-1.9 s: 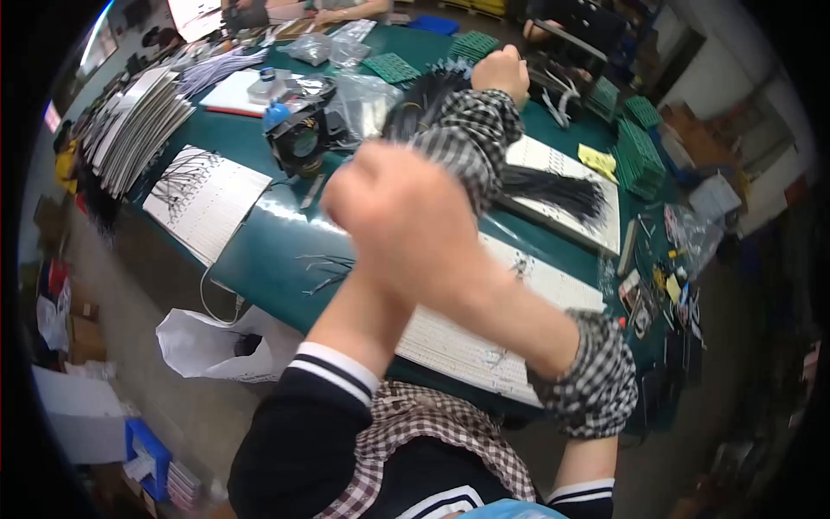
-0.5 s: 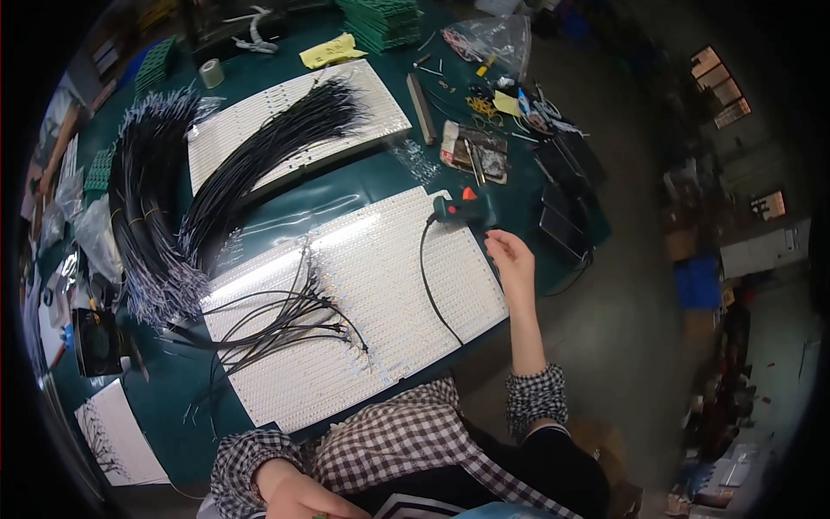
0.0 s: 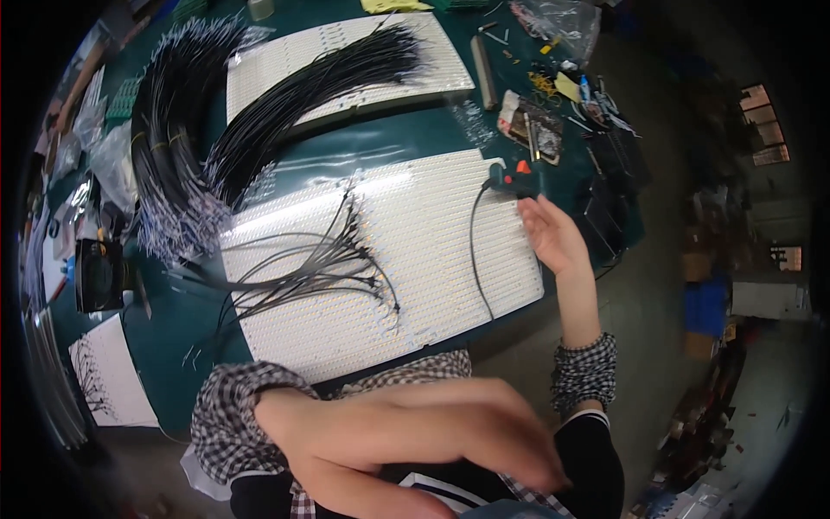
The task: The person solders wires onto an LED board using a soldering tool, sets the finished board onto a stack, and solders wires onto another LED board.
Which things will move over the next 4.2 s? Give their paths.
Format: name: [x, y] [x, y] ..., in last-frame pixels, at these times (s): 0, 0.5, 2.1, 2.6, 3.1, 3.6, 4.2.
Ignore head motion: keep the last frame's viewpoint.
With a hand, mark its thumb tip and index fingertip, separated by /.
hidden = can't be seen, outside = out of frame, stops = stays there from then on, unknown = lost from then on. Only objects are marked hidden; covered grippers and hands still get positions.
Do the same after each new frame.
green soldering gun: [524, 180] [528, 180] [543, 256] [620, 237] [565, 203] [561, 198] [612, 181]
left hand: outside/[538, 457] [267, 473]/[392, 437] [443, 177]/[450, 180] [408, 231]/[428, 229] [347, 286]/[353, 269] [349, 287]/[350, 267] [335, 290]/[335, 271]
right hand: [543, 198]/[530, 202] [533, 176]/[535, 183] [528, 278]/[516, 262] [595, 245]/[596, 230] [578, 223]/[579, 193] [580, 220]/[577, 189] [605, 180]/[596, 182]

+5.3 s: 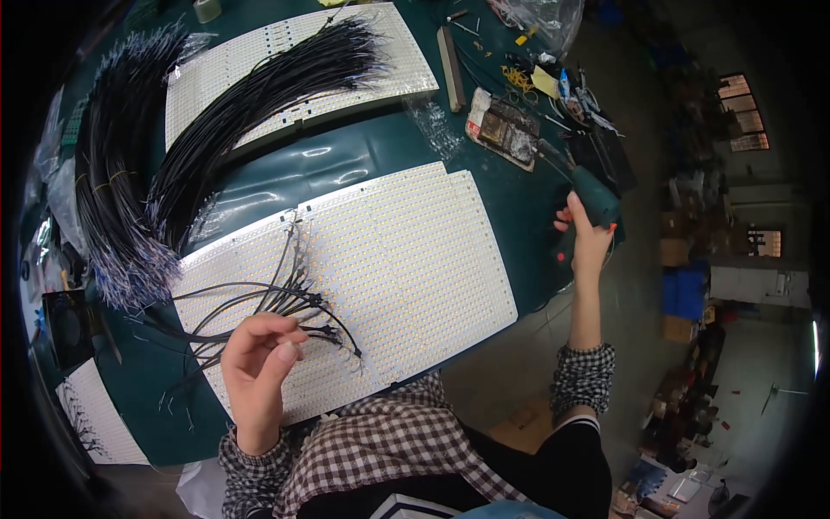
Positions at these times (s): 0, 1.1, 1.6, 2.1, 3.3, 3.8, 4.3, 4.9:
green soldering gun: [589, 192] [652, 221] [751, 367] [767, 358] [495, 221] [460, 190] stops
black cable with grommet: hidden [232, 280] [232, 280] [232, 280] [270, 305] [276, 330] [276, 330] [261, 247]
left hand: [291, 349]/[285, 325] [261, 365]/[255, 341] [251, 361]/[237, 340] [251, 354]/[215, 300] [262, 313]/[252, 290] [257, 347]/[243, 340] [285, 337]/[273, 332] [266, 248]/[256, 227]
right hand: [572, 197]/[573, 195] [633, 223]/[636, 207] [776, 359]/[779, 329] [793, 343]/[795, 310] [501, 230]/[474, 230] [467, 196]/[441, 197] [473, 202]/[446, 201] [473, 205]/[444, 206]

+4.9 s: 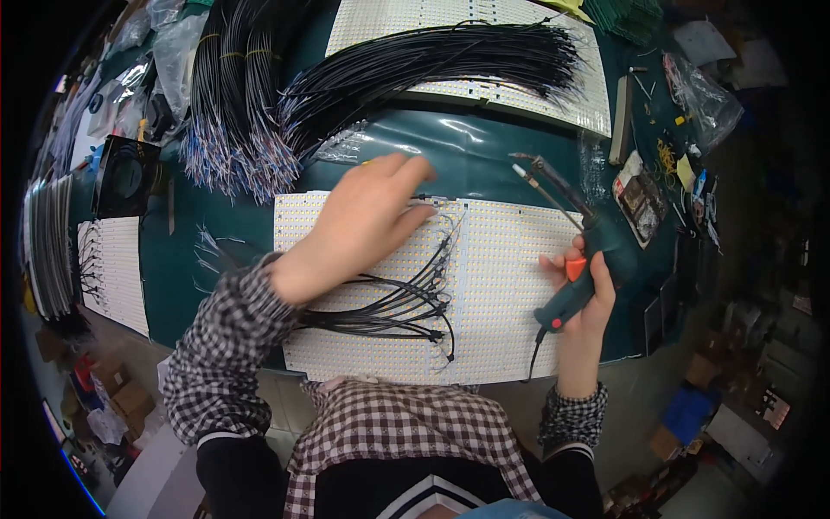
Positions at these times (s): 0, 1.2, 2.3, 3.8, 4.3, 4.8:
green soldering gun: [600, 241] [595, 268] [580, 281] [559, 288] stops
black cable with grommet: [418, 199] [417, 199] [436, 205] hidden hidden [435, 203]
left hand: [417, 199]/[419, 177] [438, 205]/[431, 200] [448, 204]/[443, 201] unknown
right hand: [602, 256]/[577, 242] [592, 284]/[574, 265] [567, 299]/[560, 277] [536, 311]/[539, 291] stops

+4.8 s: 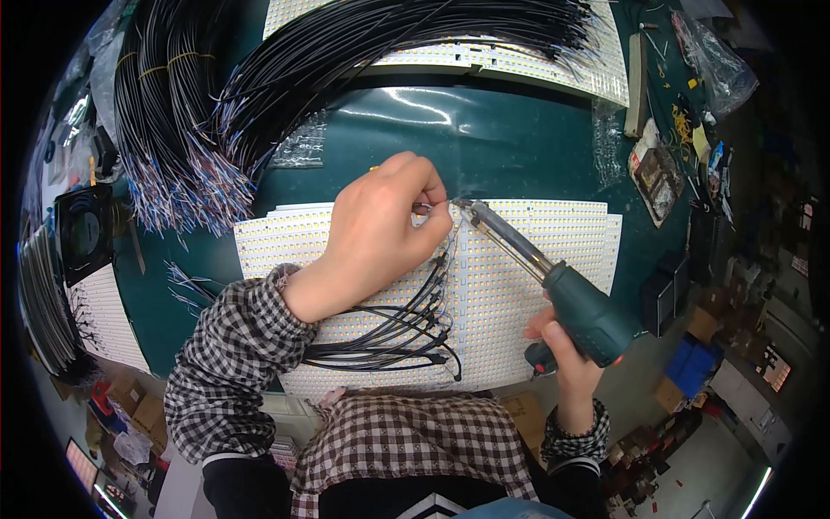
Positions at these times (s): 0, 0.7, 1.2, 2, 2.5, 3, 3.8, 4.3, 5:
green soldering gun: [572, 291] [608, 272] [615, 285] [615, 283] [614, 284] [614, 285] [620, 289] [628, 289] [609, 299]
black cable with grommet: [421, 208] [421, 207] [413, 214] [325, 284] [325, 284] [325, 284] [325, 284] hidden hidden
black cable with grommet: hidden hidden hidden [378, 328] [416, 299] [384, 263] [379, 236] [408, 232] [417, 223]
left hand: [438, 206]/[429, 202] [440, 207]/[430, 200] [408, 242]/[413, 199] [344, 360]/[318, 346] [415, 305]/[408, 297] [372, 273]/[372, 259] [383, 251]/[381, 230] [428, 234]/[425, 223] [434, 225]/[423, 222]
right hand: [547, 323]/[552, 292] [601, 298]/[584, 269] [613, 307]/[591, 279] [611, 299]/[589, 279] [612, 303]/[590, 281] [612, 305]/[588, 283] [618, 312]/[595, 285] [624, 321]/[601, 284] [592, 332]/[584, 294]

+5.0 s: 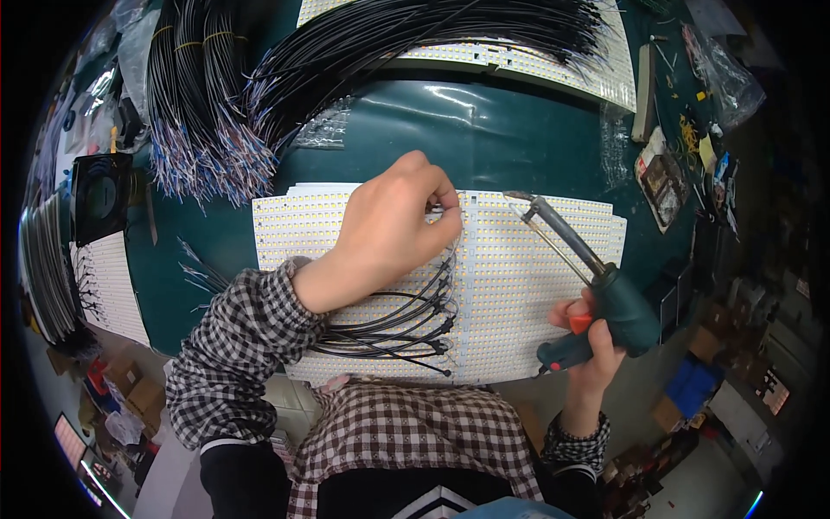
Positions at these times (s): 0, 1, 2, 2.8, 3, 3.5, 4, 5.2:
green soldering gun: [615, 292] [594, 299] [581, 304] [575, 305] [574, 304] [574, 304] [578, 306] [618, 275]
black cable with grommet: [433, 208] [435, 206] [436, 208] [436, 208] [436, 208] [436, 209] hidden [396, 228]
right hand: [597, 323]/[590, 287] [576, 328]/[572, 295] [558, 334]/[558, 303] [552, 331]/[546, 325] [551, 330]/[546, 324] [551, 330]/[546, 324] [552, 333]/[556, 300] [613, 300]/[590, 271]

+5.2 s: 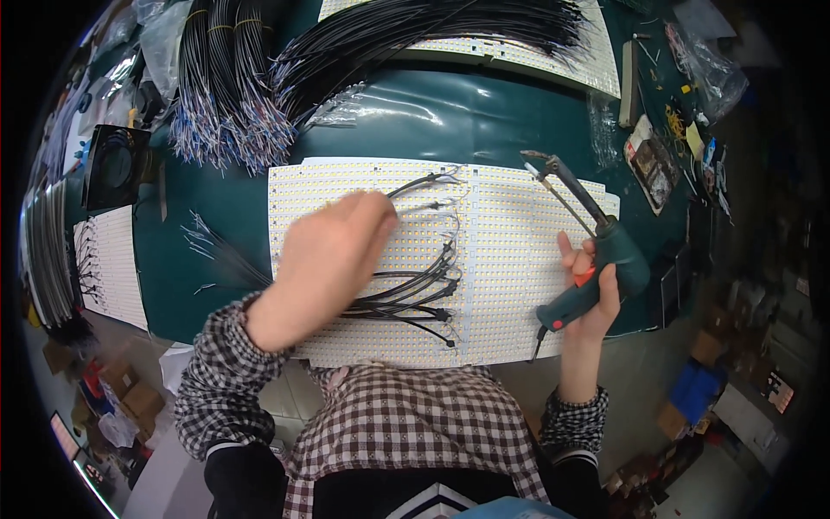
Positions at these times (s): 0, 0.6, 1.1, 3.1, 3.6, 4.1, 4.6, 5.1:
green soldering gun: [613, 244] [618, 254] [619, 267] [569, 293] [567, 292] [572, 291] [591, 279] [599, 286]
black cable with grommet: [397, 213] [319, 243] [332, 222] hidden [341, 221] [342, 221] [335, 223] [335, 223]
black cable with grommet: [405, 284] hidden hidden hidden hidden hidden [437, 263] [434, 240]
left hand: [395, 227]/[386, 221] [448, 208]/[444, 195] [453, 200]/[448, 192] unknown
right hand: [611, 268]/[587, 243] [618, 280]/[591, 252] [613, 302]/[592, 267] [546, 319]/[542, 316] [539, 320]/[541, 314] [542, 321]/[544, 305] [574, 306]/[569, 277] [581, 314]/[577, 280]

